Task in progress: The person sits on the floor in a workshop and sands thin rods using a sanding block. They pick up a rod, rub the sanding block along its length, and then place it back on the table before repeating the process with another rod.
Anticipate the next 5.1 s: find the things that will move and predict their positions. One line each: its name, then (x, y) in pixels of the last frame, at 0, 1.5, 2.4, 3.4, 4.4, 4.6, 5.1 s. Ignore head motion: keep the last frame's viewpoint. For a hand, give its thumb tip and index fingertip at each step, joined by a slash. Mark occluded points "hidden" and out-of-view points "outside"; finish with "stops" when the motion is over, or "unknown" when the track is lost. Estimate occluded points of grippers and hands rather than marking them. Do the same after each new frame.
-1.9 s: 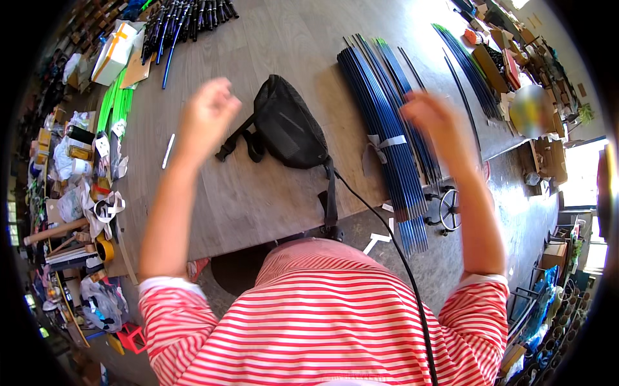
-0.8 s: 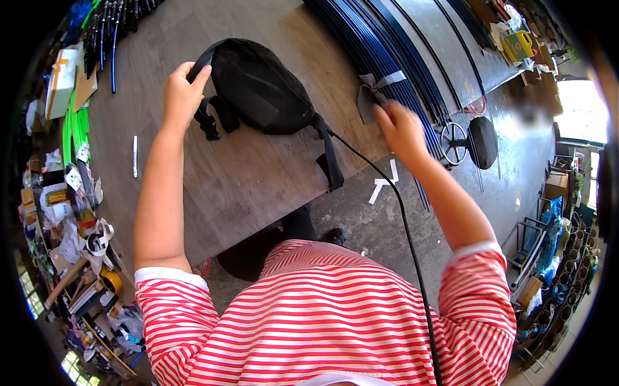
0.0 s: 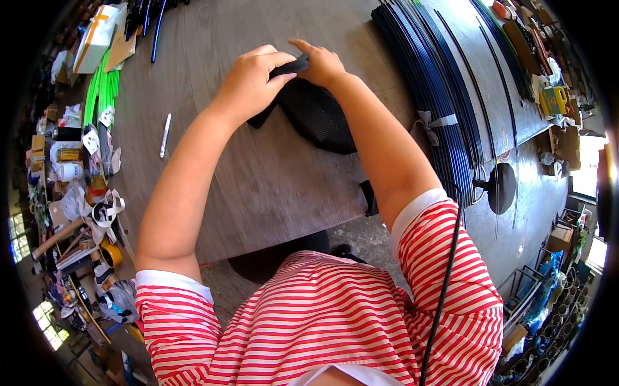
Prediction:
black waist bag: (311, 111) hidden (407, 307) hidden (469, 327) (470, 322) (470, 321)
left hand: (289, 75)/(293, 62) (282, 303)/(280, 302) (312, 287)/(309, 284) (481, 303)/(480, 301) (479, 328)/(483, 324) (478, 324)/(481, 321) (478, 321)/(480, 317)
right hand: (291, 72)/(292, 43) (383, 369)/(379, 364) (399, 371)/(396, 368) (480, 336)/(473, 337) (473, 332)/(478, 323) (474, 339)/(477, 328) (491, 365)/(487, 365)

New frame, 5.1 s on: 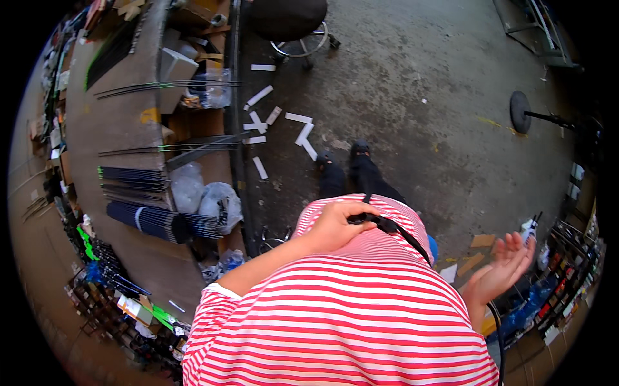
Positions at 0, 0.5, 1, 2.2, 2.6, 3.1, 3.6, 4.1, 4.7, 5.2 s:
black waist bag: (379, 223) (372, 225) hidden (382, 112) (391, 88) (377, 63) hidden hidden hidden hidden
small bunch of blue and green rods: (155, 86) (155, 86) (155, 86) (155, 86) (155, 86) (155, 86) (155, 86) (155, 86) (142, 111) (149, 142)
left hand: (374, 225)/(378, 210) (365, 229)/(371, 216) (359, 235)/(368, 226) (329, 85)/(344, 88) (352, 61)/(360, 72) (372, 76)/(352, 81) (380, 138)/(374, 144) (240, 91)/(237, 102) (206, 103)/(212, 107) (210, 127)/(201, 139)

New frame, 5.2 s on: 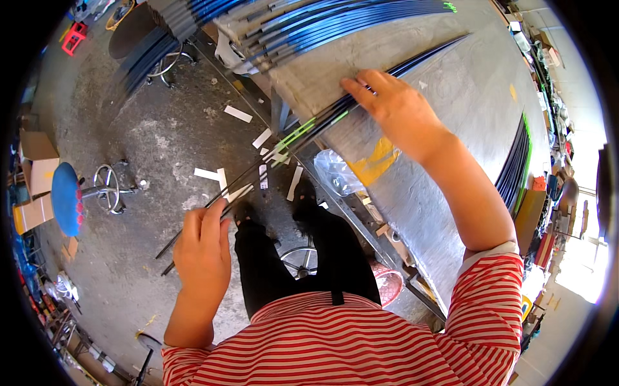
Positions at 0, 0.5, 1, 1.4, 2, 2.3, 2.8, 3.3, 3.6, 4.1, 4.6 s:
thin blue rod with green section: hidden hidden (435, 271) (408, 339) (394, 340) (419, 297) (441, 269) (436, 295) (430, 306) (433, 304) (422, 306)
small bunch of blue and green rods: (353, 102) (399, 135) (385, 143) stops
small white cloth: hidden hidden hidden (498, 275) (498, 275) (498, 275) (478, 288) (445, 305) (414, 334) (421, 334) (451, 330)
left hand: (227, 222)/(221, 201) (254, 218)/(254, 210) (303, 318)/(300, 311) (365, 366)/(378, 373) (357, 348)/(354, 345) (380, 326)/(370, 332) (390, 305)/(386, 311) (402, 316)/(402, 316) (398, 328)/(392, 329) (392, 329)/(385, 329) (394, 324)/(389, 324)
right hand: (377, 103)/(355, 80) (420, 140)/(413, 115) (410, 297)/(405, 275) (398, 346)/(397, 338) (408, 340)/(415, 342) (430, 332)/(444, 330) (502, 259)/(501, 256) (444, 306)/(455, 295) (407, 326)/(403, 322) (416, 322)/(409, 320) (481, 302)/(486, 301)

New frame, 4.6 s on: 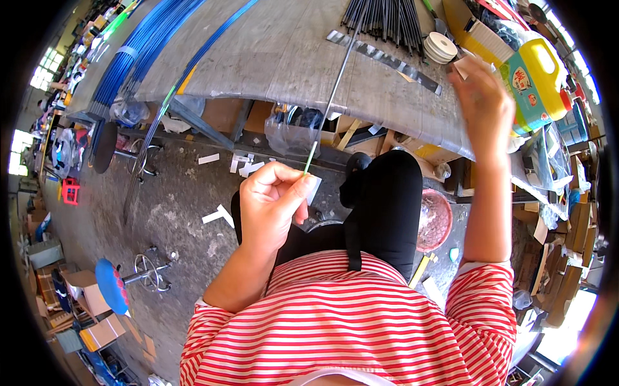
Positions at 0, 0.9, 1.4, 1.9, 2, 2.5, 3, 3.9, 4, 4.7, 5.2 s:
thin blue rod with green section: (321, 125) (349, 138) (342, 127) (343, 125) (342, 127) (261, 207) (173, 199) outside outside (171, 221) (254, 158)
small white cloth: (406, 107) (483, 65) stops
left hand: (310, 179)/(302, 183) (321, 193)/(320, 197) (318, 194)/(311, 193) (322, 196)/(310, 194) (321, 195)/(310, 193) (213, 242)/(208, 240) (298, 264)/(287, 263) (252, 251)/(254, 245) (253, 261)/(257, 257) (150, 254)/(159, 239) (263, 173)/(261, 156)
right hand: (458, 77)/(461, 68) (363, 116)/(358, 117) (341, 148)/(337, 146) (342, 143)/(339, 144) (338, 151)/(337, 149) (398, 111)/(395, 119) (298, 209)/(285, 212) (493, 9)/(479, 47) outside/(500, 25) (365, 196)/(376, 194) (410, 218)/(415, 218)

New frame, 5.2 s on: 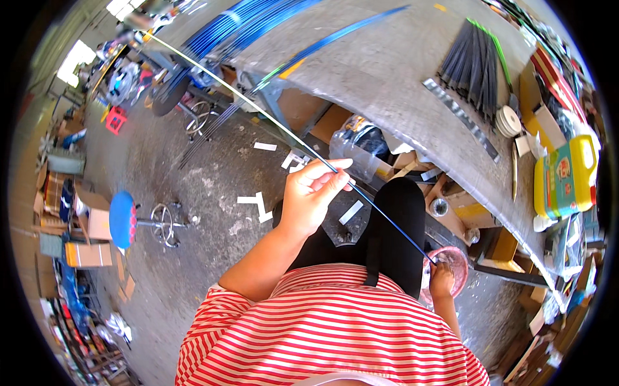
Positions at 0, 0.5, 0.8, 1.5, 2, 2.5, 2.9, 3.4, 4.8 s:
thin blue rod with green section: (324, 162) (344, 154) (325, 158) (448, 202) (405, 199) (416, 192) (387, 227) (470, 211) (321, 172)
left hand: (345, 177)/(348, 162) (384, 172)/(389, 157) (377, 167)/(385, 163) (378, 215)/(378, 212) (353, 223)/(351, 223) (352, 218)/(353, 217) (353, 221)/(354, 220) (339, 223)/(332, 225) (315, 165)/(311, 151)
right hand: (432, 265)/(436, 267) (434, 278)/(436, 280) (446, 255)/(449, 257) (588, 178)/(558, 182) (389, 184)/(386, 188) (366, 191)/(374, 199) (360, 219)/(363, 221) (477, 190)/(458, 200) (469, 226)/(465, 223)

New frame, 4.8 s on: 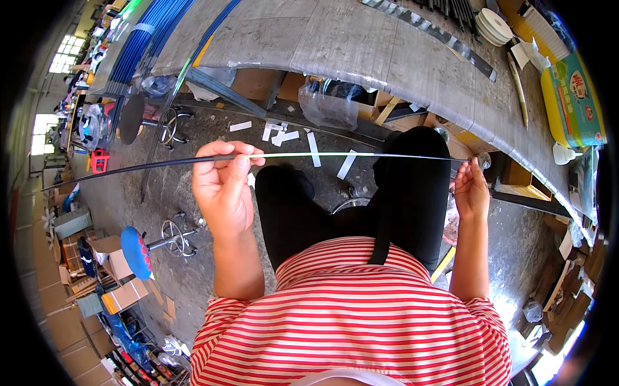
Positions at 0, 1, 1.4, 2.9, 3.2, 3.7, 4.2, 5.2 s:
thin blue rod with green section: (266, 155) (238, 170) (233, 168) (284, 177) (289, 180) (302, 184) (298, 185) (306, 192)
left hand: (240, 159)/(230, 144) (199, 177)/(182, 163) unknown
right hand: (475, 161)/(469, 159) (481, 166)/(477, 158) (480, 168)/(474, 159) (419, 185)/(415, 178) (409, 188)/(406, 181) (395, 190)/(390, 185) (397, 188)/(391, 185) (393, 189)/(381, 191)

